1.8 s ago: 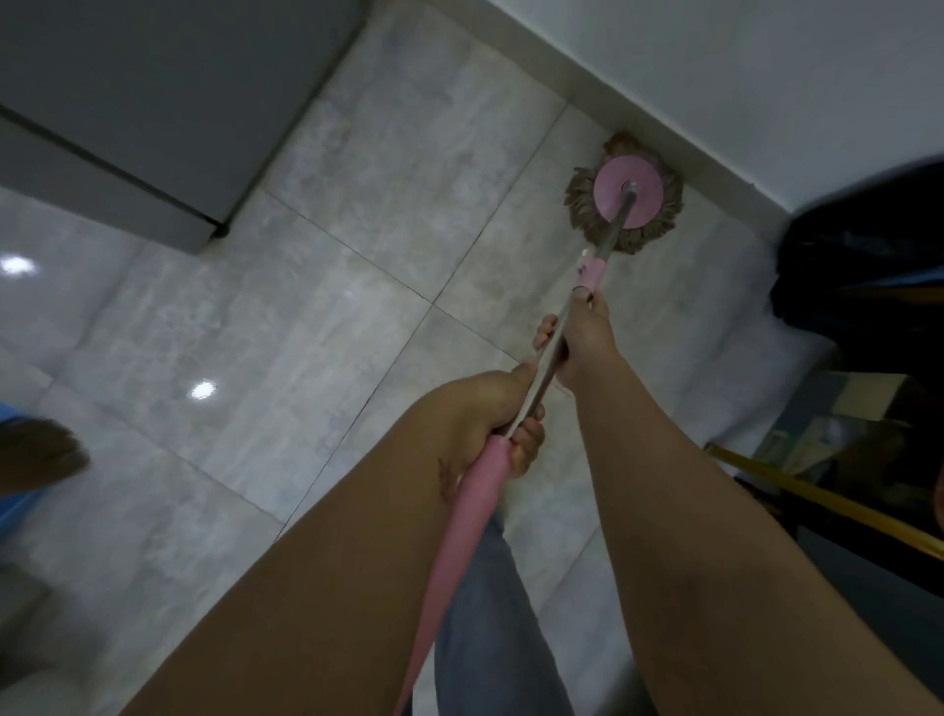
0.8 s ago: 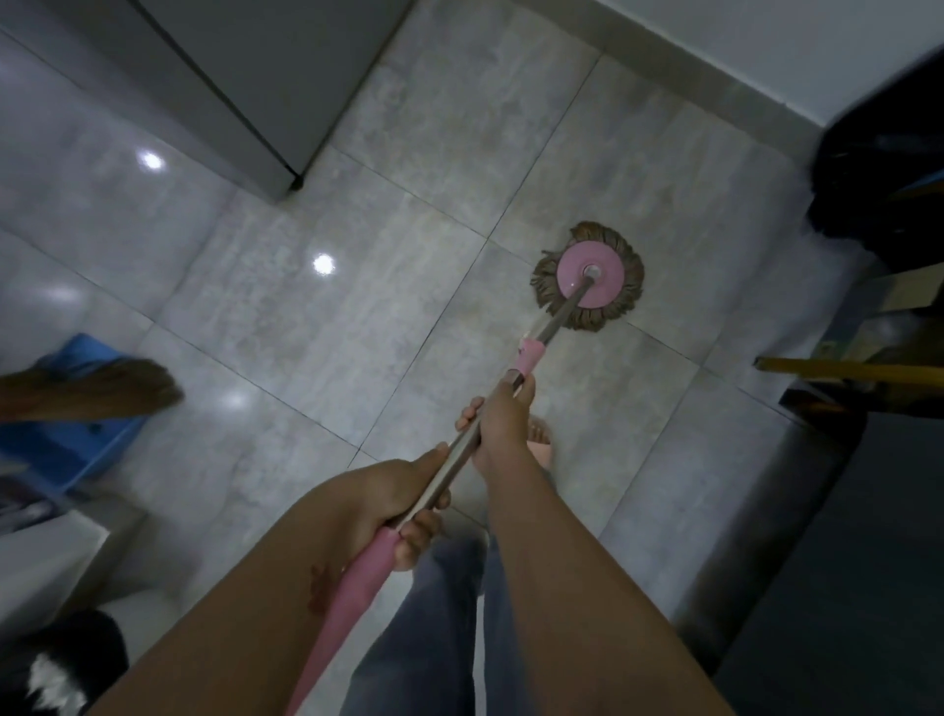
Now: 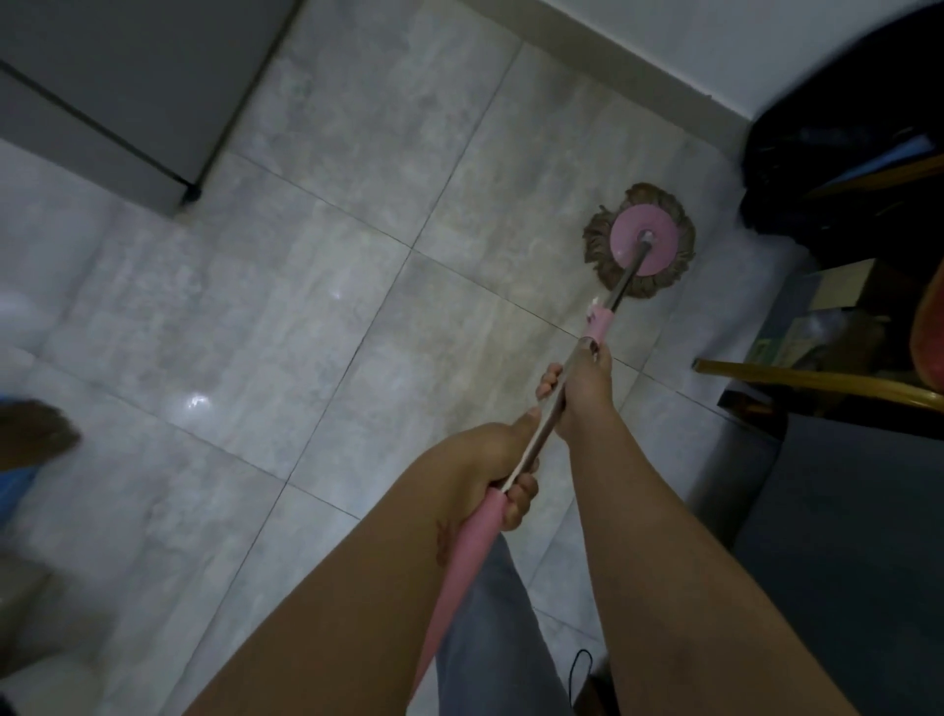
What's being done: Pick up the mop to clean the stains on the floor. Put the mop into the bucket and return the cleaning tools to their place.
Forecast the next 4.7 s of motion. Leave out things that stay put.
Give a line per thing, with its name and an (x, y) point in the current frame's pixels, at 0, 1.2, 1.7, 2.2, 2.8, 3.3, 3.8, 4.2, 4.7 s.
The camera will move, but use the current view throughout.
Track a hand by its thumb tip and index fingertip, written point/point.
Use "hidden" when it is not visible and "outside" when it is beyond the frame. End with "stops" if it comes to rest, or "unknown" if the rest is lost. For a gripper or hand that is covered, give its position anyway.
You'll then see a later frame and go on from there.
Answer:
pink spin mop with steel handle: (596, 325) (336, 522) (346, 637) (121, 685) (130, 639) outside outside outside hidden
left hand: (544, 413)/(536, 471) outside outside outside outside outside unknown
right hand: (582, 347)/(583, 341) (302, 577)/(308, 555) (305, 692)/(336, 655) outside outside outside outside unknown

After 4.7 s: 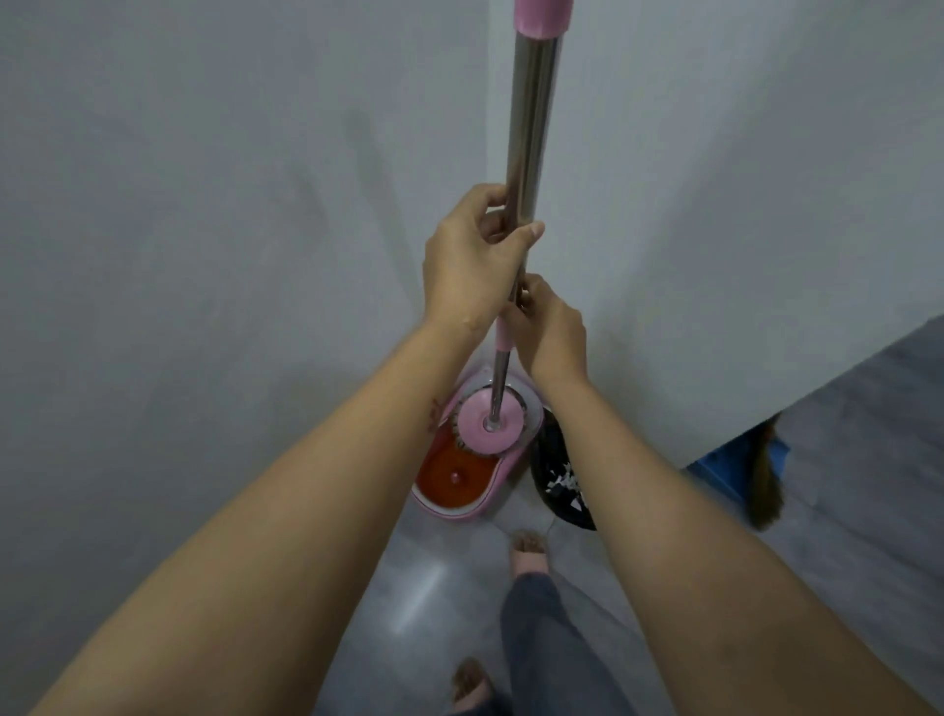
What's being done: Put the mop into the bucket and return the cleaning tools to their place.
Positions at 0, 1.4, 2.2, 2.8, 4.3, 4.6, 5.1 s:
pink spin mop with steel handle: (506, 328) (492, 296) stops
straw broom with wooden handle: (765, 450) (765, 450) (765, 450) (765, 450) (778, 487) (744, 563) (651, 620)
blue long-handled dustpan: (729, 469) (729, 469) (729, 469) (729, 469) (744, 492) (703, 569) (608, 635)
left hand: (536, 225)/(519, 207) (501, 203)/(494, 200) (622, 422)/(596, 386) (888, 462)/(851, 421) (898, 409)/(882, 400) (875, 478)/(859, 470) (710, 607)/(694, 586)
right hand: (501, 293)/(504, 298) (487, 263)/(492, 264) (665, 442)/(682, 413) (921, 460)/(935, 441) outside/(940, 404) (919, 481)/(923, 491) (764, 590)/(762, 585)

